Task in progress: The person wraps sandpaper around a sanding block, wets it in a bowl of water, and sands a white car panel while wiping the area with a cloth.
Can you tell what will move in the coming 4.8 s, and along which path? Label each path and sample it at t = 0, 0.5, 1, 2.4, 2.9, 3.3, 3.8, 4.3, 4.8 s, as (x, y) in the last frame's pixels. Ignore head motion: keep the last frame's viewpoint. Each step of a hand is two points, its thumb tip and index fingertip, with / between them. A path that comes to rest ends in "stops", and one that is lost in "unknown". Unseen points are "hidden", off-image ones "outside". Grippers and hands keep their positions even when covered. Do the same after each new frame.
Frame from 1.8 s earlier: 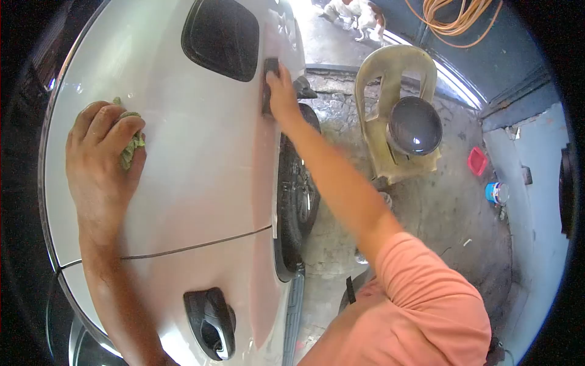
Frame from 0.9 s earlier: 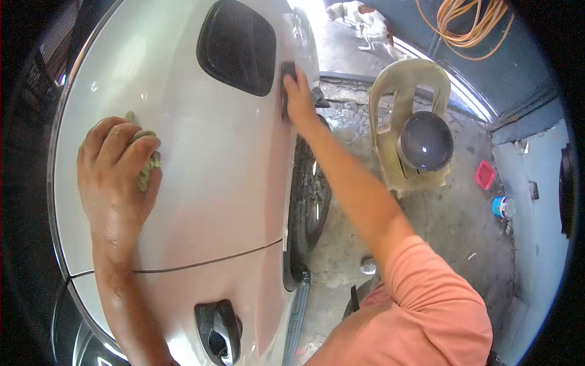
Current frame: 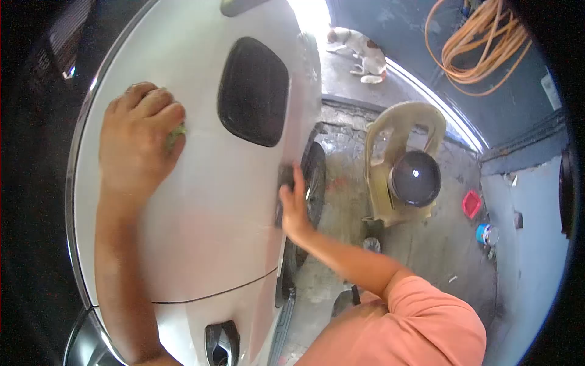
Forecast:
black sanding block: (284, 192) (286, 185) (286, 174) (286, 181) (287, 179) (373, 213) (436, 330) (453, 314) (388, 301)
green cloth: (174, 135) (177, 130) (178, 128) (176, 128) (178, 128) (172, 124) (229, 138) (334, 294) (364, 333)
left hand: (170, 130)/(171, 117) (173, 129)/(176, 117) (170, 131)/(177, 110) (174, 134)/(179, 111) (173, 133)/(181, 110) (170, 121)/(180, 97) (236, 136)/(239, 114) (330, 307)/(329, 298) (358, 327)/(358, 320)
right hand: (283, 187)/(294, 165) (284, 178)/(295, 157) (287, 162)/(297, 141) (285, 174)/(294, 148) (285, 174)/(295, 152) (375, 222)/(373, 202) (439, 323)/(448, 316) (449, 313)/(460, 303) (391, 310)/(387, 290)

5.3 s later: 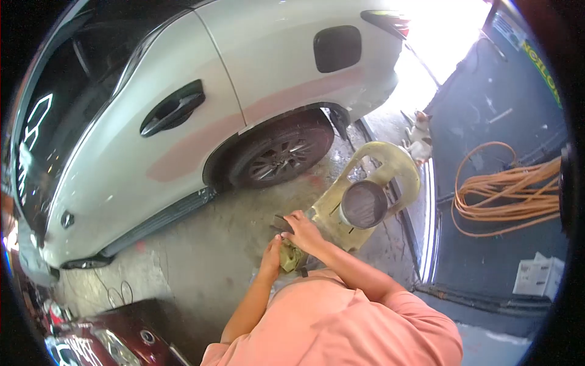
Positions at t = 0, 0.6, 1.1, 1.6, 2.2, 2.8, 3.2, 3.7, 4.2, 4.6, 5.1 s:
black sanding block: (283, 225) (282, 316) (312, 336) (352, 293) (378, 251) (386, 287) (393, 294) (374, 231) (336, 260) (383, 262) (410, 255)
green cloth: (291, 256) (301, 318) (329, 337) (369, 293) (392, 257) (400, 285) (406, 289) (389, 233) (352, 193) (295, 214) (311, 219)
beige plastic chair: (364, 197) (364, 197) (364, 197) (366, 191) (355, 196) (334, 206) (319, 218) stops
dark round water bowl: (364, 204) (364, 204) (364, 204) (358, 205) (347, 208) (317, 211) (298, 220) stops
left hand: (278, 234)/(284, 238) (278, 311)/(284, 302) (305, 343)/(309, 332) (349, 300)/(348, 292) (378, 255)/(370, 254) (390, 295)/(379, 290) (398, 303)/(387, 294) (375, 241)/(361, 242) (329, 263)/(324, 261) (378, 270)/(373, 276) (406, 258)/(403, 267)
right hand: (286, 235)/(286, 217) (295, 314)/(275, 308) (352, 292)/(340, 283) (409, 173)/(411, 161) (397, 180)/(394, 179) (367, 211)/(368, 212) (348, 237)/(347, 236) (393, 226)/(374, 230) (350, 190)/(342, 190) (304, 214)/(292, 216) (315, 216)/(308, 219)

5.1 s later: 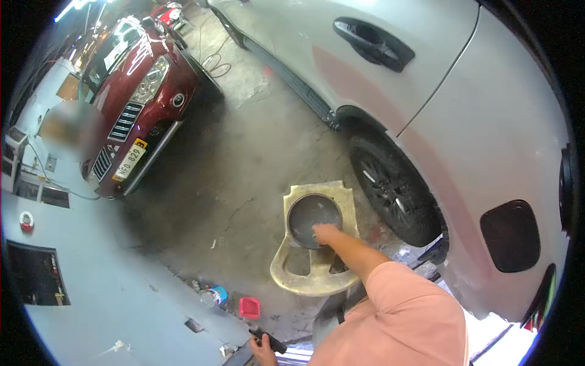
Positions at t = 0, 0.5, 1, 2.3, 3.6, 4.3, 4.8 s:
black sanding block: (269, 340) (322, 252) (438, 187) (416, 154) (435, 179) (432, 174) (426, 168)
green cloth: (316, 234) (387, 202) (534, 143) (517, 134) stops
left hand: (264, 336)/(258, 333) (321, 242)/(316, 229) (434, 175)/(421, 171) (409, 138)/(401, 138) (427, 162)/(416, 159) (425, 158)/(415, 154) (419, 150)/(409, 149)
right hand: (319, 239)/(317, 231) (392, 209)/(386, 190) (546, 157)/(542, 130) (528, 146)/(523, 115) (528, 141)/(521, 110) stops

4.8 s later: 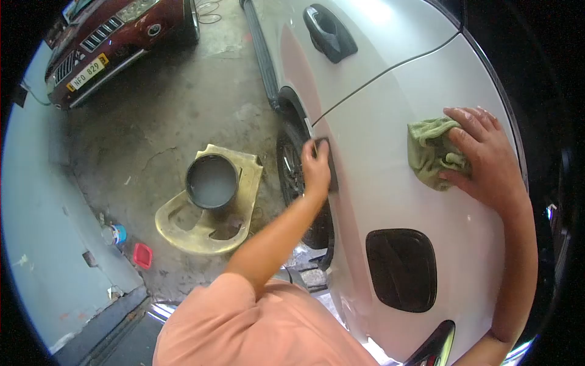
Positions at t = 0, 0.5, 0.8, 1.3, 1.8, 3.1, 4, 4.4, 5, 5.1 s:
black sanding block: (326, 164) (318, 146) (324, 154) (323, 151) (332, 181) (337, 186) (325, 161) (318, 149) (330, 173) (321, 148)
green cloth: (434, 153) (435, 153) (435, 151) (435, 152) (435, 150) (435, 97) (435, 102) stops
left hand: (324, 143)/(317, 141) (318, 127)/(315, 128) (322, 135)/(317, 134) (321, 133)/(317, 131) (326, 156)/(320, 153) (336, 166)/(325, 161) (321, 139)/(316, 138) (315, 128)/(314, 130) (327, 153)/(320, 148) (318, 128)/(315, 129)
right hand: (452, 171)/(454, 132) (454, 168)/(454, 136) (456, 163)/(455, 135) (456, 165)/(455, 136) (456, 164)/(455, 135) (450, 119)/(450, 103) stops

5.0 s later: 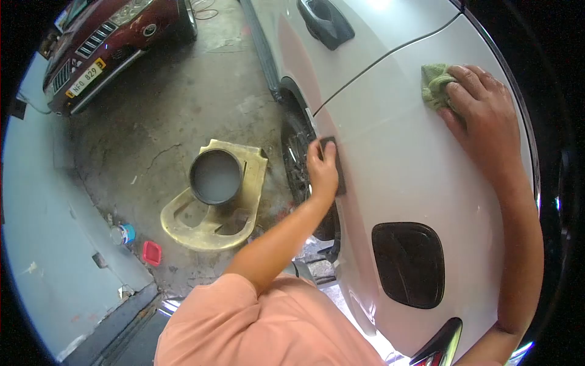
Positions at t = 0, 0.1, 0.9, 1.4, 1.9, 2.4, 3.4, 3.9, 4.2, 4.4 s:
black sanding block: (334, 165) (323, 139) (327, 135) (341, 164) (350, 201) (355, 229) (350, 208) (348, 202) (360, 250) (344, 187)
green cloth: (438, 87) (437, 87) (441, 95) (439, 93) (449, 118) (469, 172) (481, 219) stops
left hand: (329, 144)/(322, 139) (318, 118)/(316, 119) (323, 116)/(320, 115) (338, 144)/(326, 135) (350, 185)/(337, 172) (358, 213)/(344, 201) (349, 189)/(336, 180) (346, 183)/(334, 175) (363, 235)/(349, 222) (346, 173)/(336, 166)
right hand: (456, 109)/(457, 90) (457, 106)/(458, 90) (462, 113)/(457, 91) (460, 104)/(456, 87) (462, 135)/(459, 116) (479, 183)/(483, 176) (490, 231)/(494, 232) (488, 230)/(492, 228) (489, 227)/(492, 224) (490, 225)/(490, 222)

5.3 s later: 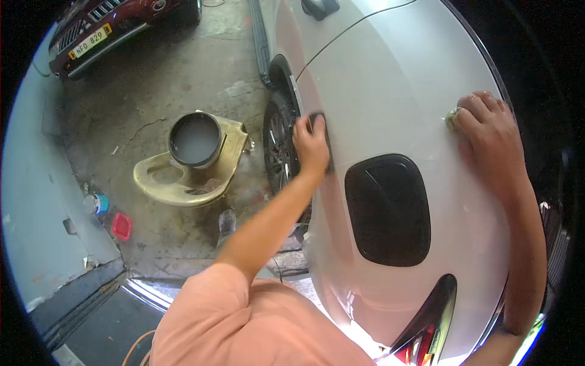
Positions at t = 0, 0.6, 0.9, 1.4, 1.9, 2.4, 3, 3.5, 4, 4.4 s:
black sanding block: (321, 142) (320, 128) (309, 100) (304, 93) (307, 99) (313, 127) (311, 123) (304, 101) (306, 100) (302, 94)
green cloth: (452, 120) (450, 111) (451, 107) (450, 105) stops
left hand: (322, 121)/(312, 120) (316, 105)/(306, 104) (305, 81)/(299, 83) (303, 74)/(297, 78) (304, 79)/(300, 82) (312, 106)/(303, 104) (307, 102)/(300, 102) (299, 81)/(297, 86) (303, 82)/(298, 84) (300, 75)/(297, 79)
right hand: (470, 128)/(469, 122) (466, 121)/(463, 112) (466, 120)/(462, 109) (465, 122)/(462, 108) stops

